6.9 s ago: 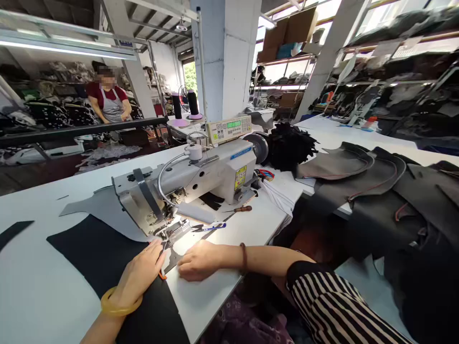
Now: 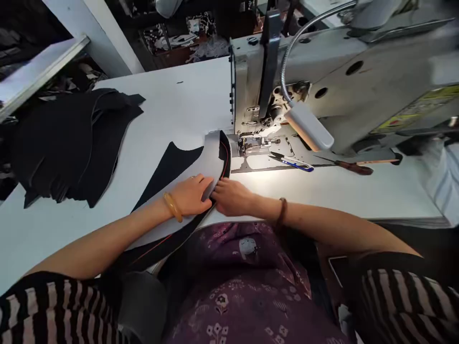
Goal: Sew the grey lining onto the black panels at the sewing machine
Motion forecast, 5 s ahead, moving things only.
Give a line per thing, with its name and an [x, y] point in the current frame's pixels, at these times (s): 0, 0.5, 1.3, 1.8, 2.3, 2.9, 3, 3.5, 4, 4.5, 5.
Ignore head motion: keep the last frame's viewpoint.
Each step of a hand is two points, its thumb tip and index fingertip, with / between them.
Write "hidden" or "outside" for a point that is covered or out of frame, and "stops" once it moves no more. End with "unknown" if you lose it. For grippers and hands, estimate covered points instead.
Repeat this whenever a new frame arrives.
black panel with orange piping: [166, 175] [164, 172] [167, 171] [164, 174] [165, 173] [165, 173] [164, 173] [165, 172] [167, 170] [175, 165] [181, 163]
grey lining piece: [183, 186] [193, 186] [204, 192] [207, 196] [209, 194] [210, 194] [211, 193] [214, 191] [212, 190] [210, 188] [212, 171]
left hand: [207, 198]/[212, 183] [212, 176]/[219, 172] [229, 170]/[235, 165] [236, 170]/[239, 166] [235, 166]/[239, 162] [236, 164]/[240, 162] [237, 164]/[240, 163] [241, 161]/[242, 160] [242, 160]/[242, 158] [241, 163]/[241, 160] [225, 187]/[241, 174]
right hand: [216, 201]/[217, 195] [221, 193]/[217, 189] [233, 182]/[232, 185] [235, 194]/[233, 196] [234, 192]/[231, 195] [236, 190]/[233, 195] [238, 189]/[235, 194] [242, 186]/[240, 191] [239, 186]/[235, 189] [239, 186]/[236, 189] [234, 194]/[226, 193]

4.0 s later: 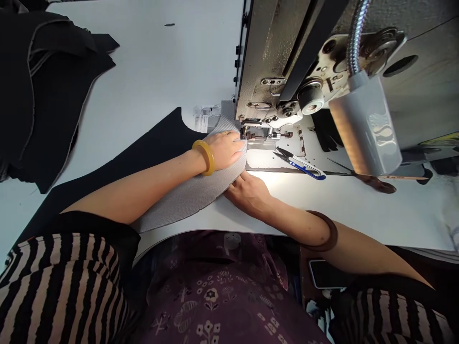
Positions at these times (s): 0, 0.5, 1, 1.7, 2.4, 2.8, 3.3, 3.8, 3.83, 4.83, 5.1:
black panel with orange piping: [136, 158] [147, 151] [154, 151] [157, 148] [155, 152] [150, 170] [151, 209] [162, 212] [162, 212] [186, 203] [189, 194]
grey lining piece: [197, 186] [194, 183] [197, 164] [197, 158] [195, 154] [198, 154] [203, 156] [211, 141] [211, 139] [215, 125] [215, 120]
left hand: [239, 152]/[238, 149] [237, 156]/[237, 152] [212, 186]/[235, 171] unknown
right hand: [230, 185]/[225, 186] [230, 185]/[226, 187] [223, 196]/[214, 192] [228, 185]/[218, 177] [229, 193]/[214, 183] [232, 187]/[219, 178] [231, 193]/[224, 181] [235, 194]/[222, 179] [235, 193]/[222, 179] [239, 195]/[222, 179] [237, 202]/[223, 181]

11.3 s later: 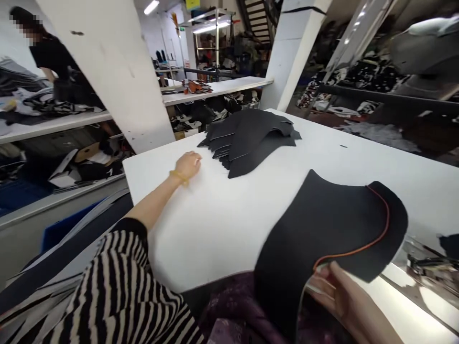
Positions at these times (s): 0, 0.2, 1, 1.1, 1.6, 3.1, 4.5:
black panel with orange piping: [323, 239] [329, 248] [253, 222] [260, 224] [296, 225] [311, 208] [316, 214]
grey lining piece: [255, 139] [259, 138] [290, 199] [267, 206] [291, 210] [364, 266] [390, 279]
left hand: [196, 162]/[199, 160] [241, 154]/[240, 149] [250, 188]/[253, 177] [236, 192]/[238, 178] [292, 228]/[305, 222] [392, 267]/[395, 266] [399, 273]/[406, 270]
right hand: [337, 273]/[319, 267] [371, 300]/[360, 279] [283, 248]/[278, 233] [310, 247]/[308, 237] [353, 271]/[344, 256] [380, 284]/[366, 268] [382, 298]/[357, 282]

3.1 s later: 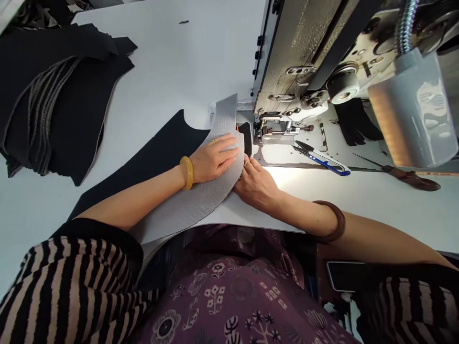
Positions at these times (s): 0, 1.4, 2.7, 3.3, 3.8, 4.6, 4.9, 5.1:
black panel with orange piping: [147, 164] [150, 169] [198, 133] [200, 131] [201, 130] [175, 144] [176, 143] [179, 139]
grey lining piece: [195, 191] [212, 185] [243, 173] [257, 148] [251, 143] [219, 161] [219, 156] [218, 150]
left hand: [233, 157]/[240, 151] [243, 155]/[250, 145] unknown
right hand: [236, 175]/[230, 167] [238, 186]/[230, 183] [244, 176]/[237, 179] [252, 171]/[242, 178] [244, 169]/[241, 179] [242, 182]/[230, 180] [243, 181]/[232, 179] [244, 178]/[234, 175]

